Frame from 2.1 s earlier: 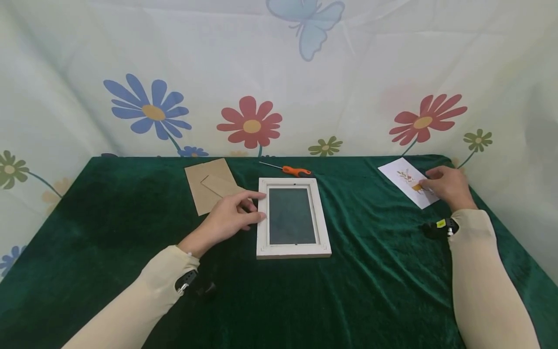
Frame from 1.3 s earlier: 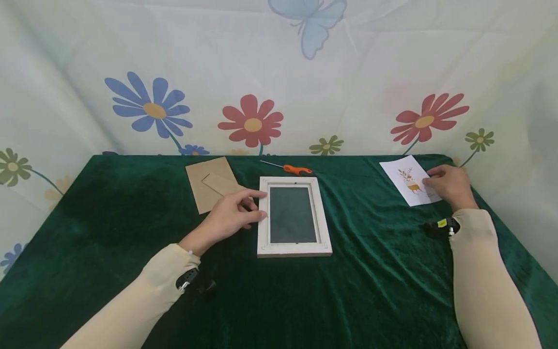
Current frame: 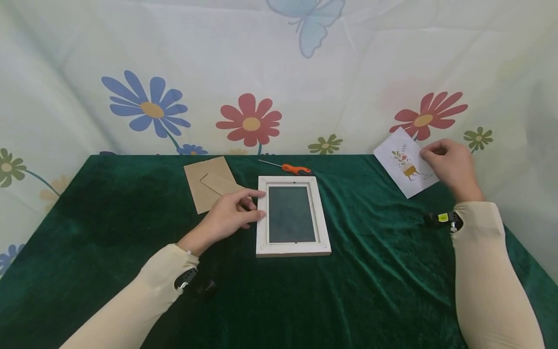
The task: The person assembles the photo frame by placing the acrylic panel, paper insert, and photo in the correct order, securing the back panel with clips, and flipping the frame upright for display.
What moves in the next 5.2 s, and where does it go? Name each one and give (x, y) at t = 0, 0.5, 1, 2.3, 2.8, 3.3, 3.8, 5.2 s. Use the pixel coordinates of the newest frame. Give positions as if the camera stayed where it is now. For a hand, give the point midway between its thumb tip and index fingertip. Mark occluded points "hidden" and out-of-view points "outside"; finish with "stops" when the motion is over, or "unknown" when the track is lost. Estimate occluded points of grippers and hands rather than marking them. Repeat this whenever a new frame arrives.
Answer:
white picture card with floral illustration: (407, 165) (404, 161) (387, 158) (334, 189) (330, 196) (319, 199) (316, 201) (299, 225)
right hand: (414, 150) (411, 148) (393, 146) (337, 171) (332, 175) (320, 177) (315, 182) (281, 200)

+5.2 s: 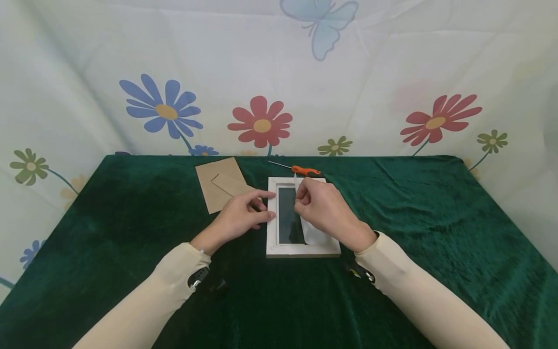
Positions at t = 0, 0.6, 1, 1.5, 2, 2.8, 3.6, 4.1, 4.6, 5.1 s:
white picture card with floral illustration: (310, 226) (307, 223) (303, 224) (299, 225) (297, 231) (302, 217) stops
right hand: (292, 201) (286, 203) (282, 206) (277, 212) (274, 215) (285, 201) (318, 180) (319, 184) stops

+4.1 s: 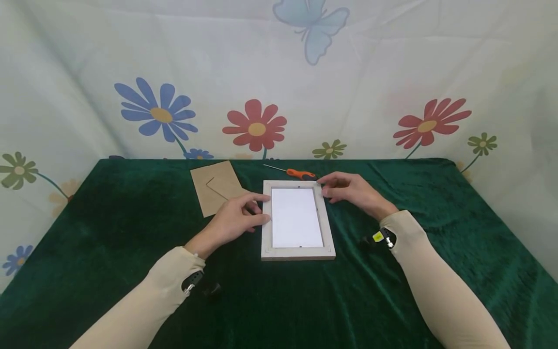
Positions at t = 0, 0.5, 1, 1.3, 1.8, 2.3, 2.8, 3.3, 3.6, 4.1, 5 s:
left hand: (264, 207) (264, 207) (264, 207) (264, 207) (264, 207) (257, 197) (229, 162) (207, 153) (203, 154) (198, 163) (194, 173)

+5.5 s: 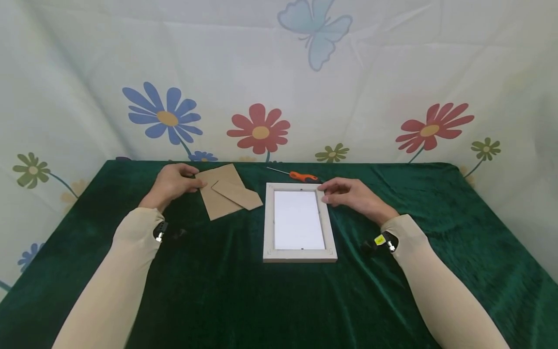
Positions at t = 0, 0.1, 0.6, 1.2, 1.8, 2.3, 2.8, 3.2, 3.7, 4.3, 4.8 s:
brown backing board with stand: (223, 191) (224, 191) (224, 190) (223, 182) (234, 175) (258, 174) (284, 179) (290, 188) (294, 199) (295, 206) (296, 211)
left hand: (199, 178) (199, 178) (197, 175) (195, 158) (204, 149) (226, 147) (252, 148) (261, 159) (266, 168) (270, 176) (272, 180)

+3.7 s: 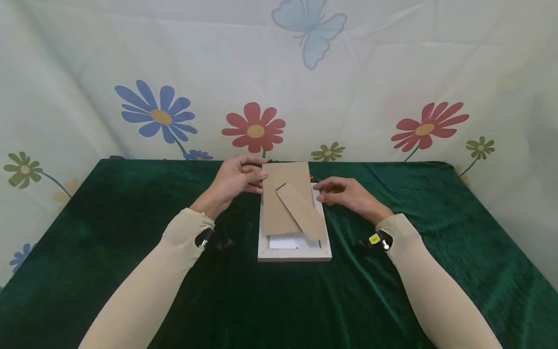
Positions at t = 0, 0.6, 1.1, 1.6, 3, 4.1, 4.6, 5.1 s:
brown backing board with stand: (289, 199) (290, 206) (291, 211) (292, 213) (293, 217) stops
left hand: (261, 167) (265, 175) (267, 179) (269, 182) (269, 190) stops

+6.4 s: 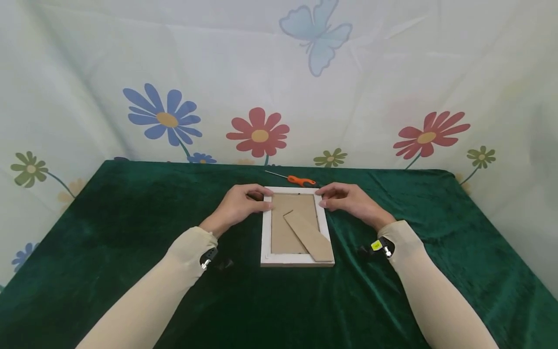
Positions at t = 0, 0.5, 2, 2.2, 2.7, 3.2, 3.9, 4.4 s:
orange-handled screwdriver: (292, 179) (292, 179) (292, 179) (292, 178) (293, 178) (304, 168) (318, 167) (330, 184)
right hand: (313, 197) (313, 194) (294, 177) (293, 179) (292, 180) (302, 171) (319, 173) (329, 185)

